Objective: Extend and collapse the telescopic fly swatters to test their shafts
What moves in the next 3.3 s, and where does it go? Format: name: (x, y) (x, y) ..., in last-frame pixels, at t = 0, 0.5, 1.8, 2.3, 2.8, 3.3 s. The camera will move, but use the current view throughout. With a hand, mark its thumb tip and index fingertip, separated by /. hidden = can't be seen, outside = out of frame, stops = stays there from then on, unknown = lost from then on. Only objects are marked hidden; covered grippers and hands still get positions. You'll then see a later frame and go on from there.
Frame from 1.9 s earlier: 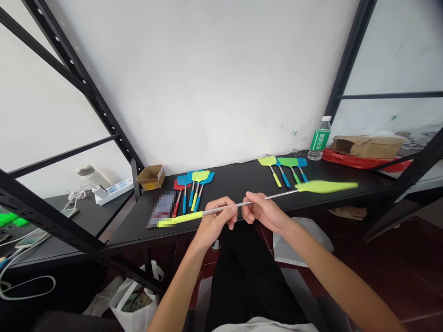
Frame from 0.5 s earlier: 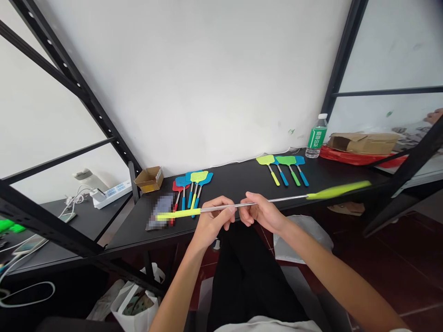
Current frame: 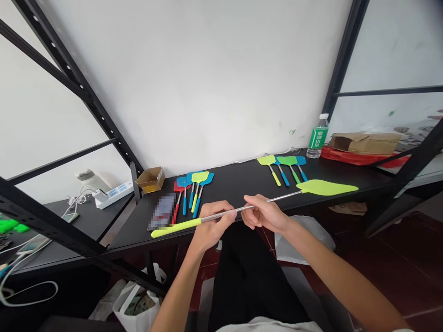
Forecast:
left hand: (235, 211)/(233, 224) (229, 202)/(227, 226) (227, 201)/(226, 210) (227, 203)/(227, 219) (231, 204)/(230, 224) (229, 203)/(228, 221)
right hand: (244, 196)/(256, 225) (247, 196)/(255, 224) (254, 189)/(255, 220) (252, 190)/(262, 221) (251, 190)/(259, 221) (249, 194)/(261, 222)

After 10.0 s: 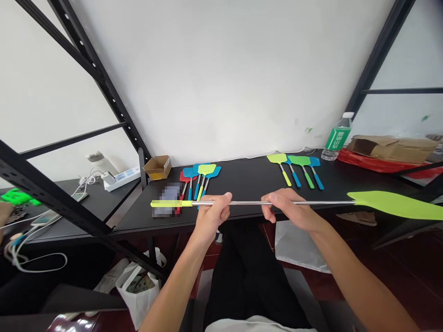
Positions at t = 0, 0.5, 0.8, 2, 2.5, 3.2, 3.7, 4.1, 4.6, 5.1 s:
lime-green telescopic fly swatter: (269, 203) (272, 203) (270, 200) (277, 206) (269, 199) (263, 199) (253, 192) (233, 185) (238, 187) (243, 179)
left hand: (231, 192)/(218, 219) (229, 192)/(218, 218) (244, 206)/(239, 219) (230, 195)/(225, 223) (237, 203)/(237, 209) (232, 201)/(226, 219) (212, 188)/(215, 198) (188, 183)/(194, 182) (196, 178)/(200, 195) (208, 184)/(211, 177)
right hand: (267, 195)/(267, 221) (271, 200)/(266, 218) (273, 191)/(268, 216) (267, 198)/(266, 225) (274, 184)/(271, 217) (270, 184)/(277, 218) (274, 179)/(280, 210) (279, 176)/(282, 203) (279, 176)/(281, 200) (284, 169)/(279, 182)

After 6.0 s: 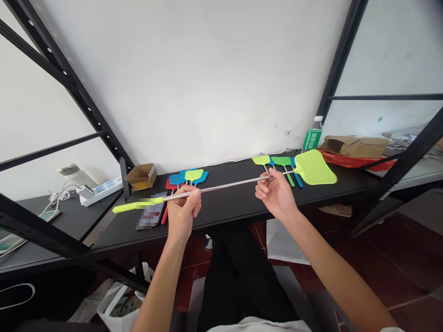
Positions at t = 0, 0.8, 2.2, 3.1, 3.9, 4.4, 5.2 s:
lime-green telescopic fly swatter: (231, 184) (251, 189) (203, 192) (218, 216) (219, 224) (221, 214) (223, 222)
left hand: (199, 190)/(199, 197) (243, 220)/(250, 211) (210, 195)/(209, 193) (216, 198)/(219, 192) (214, 209)/(218, 197) (216, 209)/(218, 195) (218, 210)/(223, 201)
right hand: (268, 169)/(267, 180) (258, 175)/(253, 180) (234, 229)/(220, 201) (236, 288)/(223, 266) (237, 295)/(234, 276) (231, 268)/(232, 254) (240, 291)/(232, 274)

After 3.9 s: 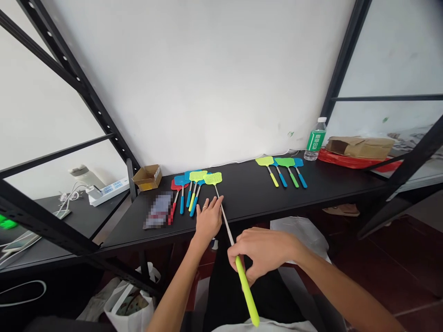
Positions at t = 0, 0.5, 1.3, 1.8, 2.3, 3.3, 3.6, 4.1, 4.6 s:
lime-green telescopic fly swatter: (226, 222) (227, 213) (229, 221) (227, 213) (229, 227) (225, 224) (225, 216) (225, 214) (226, 221)
left hand: (219, 208)/(224, 197) (222, 209)/(223, 195) (224, 209)/(228, 201) (223, 210)/(228, 201) (223, 210)/(228, 202) (229, 209)/(222, 199) stops
right hand: (245, 291)/(242, 273) (239, 265)/(238, 252) (247, 288)/(239, 272) (244, 264)/(235, 255) (252, 307)/(237, 282) (236, 295)/(233, 276) (234, 267)/(229, 260) (233, 266)/(221, 246) (234, 282)/(220, 266)

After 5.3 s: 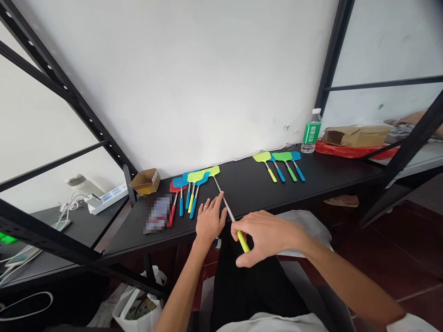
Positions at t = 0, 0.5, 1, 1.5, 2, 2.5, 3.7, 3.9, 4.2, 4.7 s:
lime-green telescopic fly swatter: (228, 207) (235, 194) (217, 191) (206, 191) (201, 203) (197, 209) stops
left hand: (224, 209)/(223, 193) (225, 209)/(224, 198) (225, 208)/(225, 201) (223, 206)/(225, 199) (200, 202)/(208, 210) (205, 199)/(204, 215) (202, 197)/(199, 214) stops
right hand: (241, 267)/(241, 244) (259, 224)/(254, 227) (267, 204)/(258, 206) (263, 192)/(254, 192) (254, 192)/(252, 192) (255, 190)/(253, 188) (259, 183)/(257, 178) (258, 183)/(256, 182) (258, 183)/(262, 190) (254, 186)/(251, 185)

